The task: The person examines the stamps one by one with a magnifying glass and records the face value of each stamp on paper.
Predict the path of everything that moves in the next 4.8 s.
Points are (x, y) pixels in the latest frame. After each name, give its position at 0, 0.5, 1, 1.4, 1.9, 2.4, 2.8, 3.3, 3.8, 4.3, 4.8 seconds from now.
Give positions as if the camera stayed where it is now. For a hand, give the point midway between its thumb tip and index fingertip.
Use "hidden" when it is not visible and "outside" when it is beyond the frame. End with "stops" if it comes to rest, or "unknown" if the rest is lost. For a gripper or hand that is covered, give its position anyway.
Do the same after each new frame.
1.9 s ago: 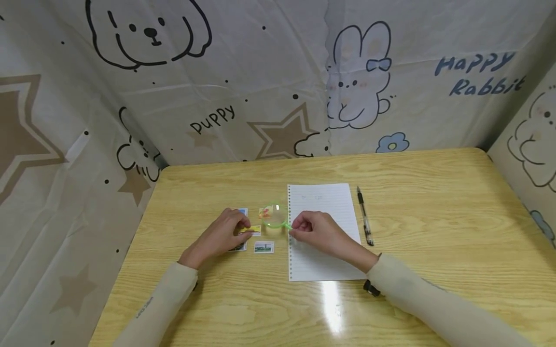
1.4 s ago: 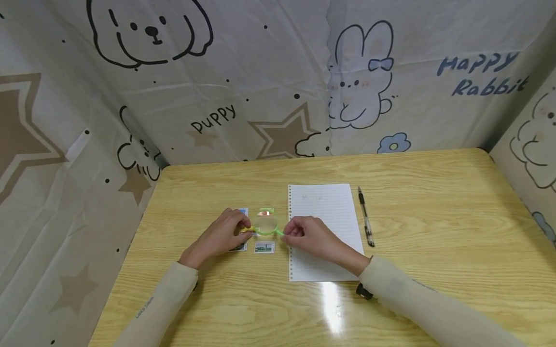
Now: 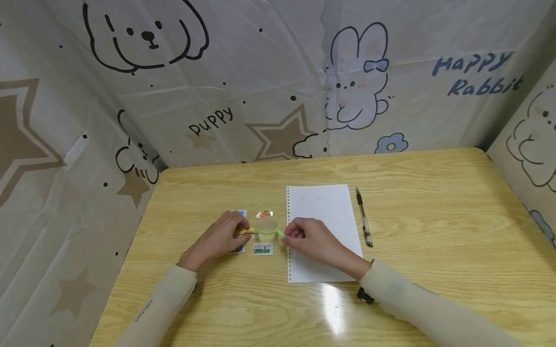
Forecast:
green magnifying glass: (268, 226) (281, 212) (298, 206) (319, 201) (348, 193) (368, 191) (378, 195) (383, 200) stops
left hand: (249, 233) (249, 233) (250, 232) (249, 232) (249, 233) (250, 232) (251, 232) (265, 229) (280, 231) (287, 234) (290, 234)
right hand: (284, 237) (294, 229) (308, 223) (329, 218) (350, 212) (367, 209) (376, 211) (383, 217) (383, 219) (383, 220) (380, 210)

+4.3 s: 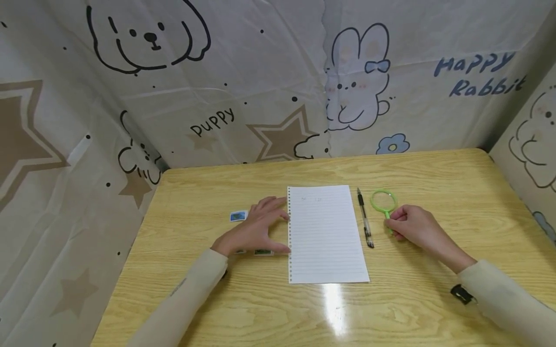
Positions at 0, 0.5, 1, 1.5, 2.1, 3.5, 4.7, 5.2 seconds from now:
black and clear pen: (365, 218) (365, 218) (365, 218) (364, 217) (365, 212) (387, 195) (363, 181) (359, 185)
right hand: (384, 221) (381, 211) (364, 211) (361, 216) (359, 206) (363, 199) (340, 186) (338, 188)

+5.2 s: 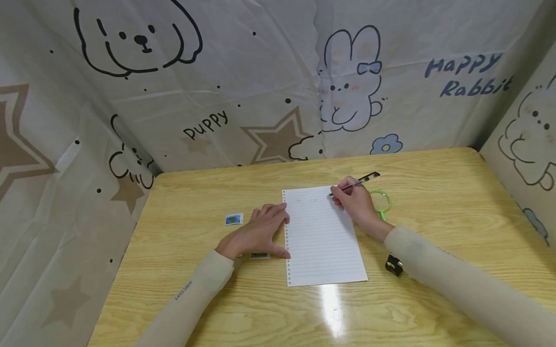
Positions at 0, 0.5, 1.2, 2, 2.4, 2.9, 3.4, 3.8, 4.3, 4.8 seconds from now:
black and clear pen: (354, 185) (352, 185) (355, 185) (358, 183) (361, 182) (355, 189) (358, 192) (355, 194) (364, 196) (369, 202)
right hand: (332, 189) (333, 191) (335, 190) (339, 190) (339, 188) (336, 187) (346, 187) (346, 187) (354, 189) (356, 198)

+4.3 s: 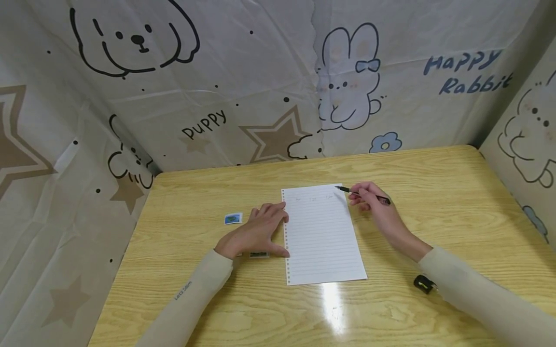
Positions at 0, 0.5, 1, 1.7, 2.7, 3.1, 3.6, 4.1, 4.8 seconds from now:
black and clear pen: (363, 195) (368, 201) (369, 205) (367, 212) stops
left hand: (287, 238) (287, 238) (287, 237) (286, 237) (287, 238) (287, 237) (287, 237) (287, 236) (285, 227)
right hand: (353, 188) (355, 197) (354, 206) (355, 216) (352, 220) (352, 221) (352, 221) (353, 219) (373, 206)

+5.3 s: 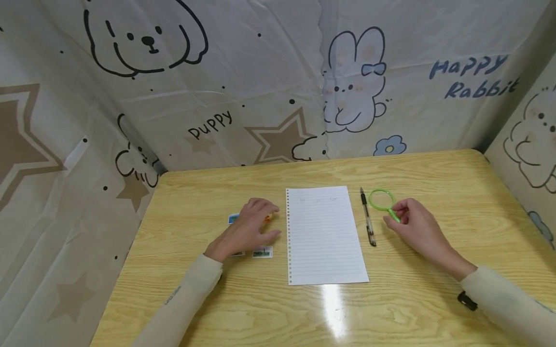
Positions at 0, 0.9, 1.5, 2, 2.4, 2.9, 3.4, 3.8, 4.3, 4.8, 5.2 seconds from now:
green magnifying glass: (382, 201) (383, 201) (383, 203) (378, 198) (365, 194) (347, 193) (327, 194) (307, 200) (292, 204) (278, 211) (274, 216)
left hand: (280, 220) (266, 215) stops
right hand: (385, 213) (389, 217) (391, 220) (386, 214) (375, 211) (358, 210) (340, 211) (324, 215) (310, 217) (298, 222) (294, 225)

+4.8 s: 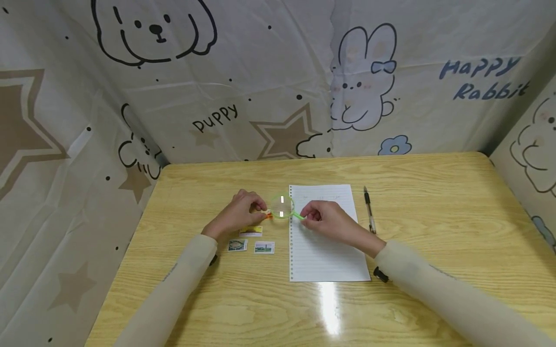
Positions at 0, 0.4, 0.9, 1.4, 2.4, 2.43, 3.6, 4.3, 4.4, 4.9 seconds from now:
green magnifying glass: (281, 207) (277, 212) (275, 214) (279, 207) (305, 198) (306, 198) (354, 194) (377, 196) (380, 196) (389, 200)
right hand: (302, 220) (297, 222) (295, 224) (297, 221) (316, 215) (317, 215) (360, 213) (379, 214) (382, 214) (390, 218)

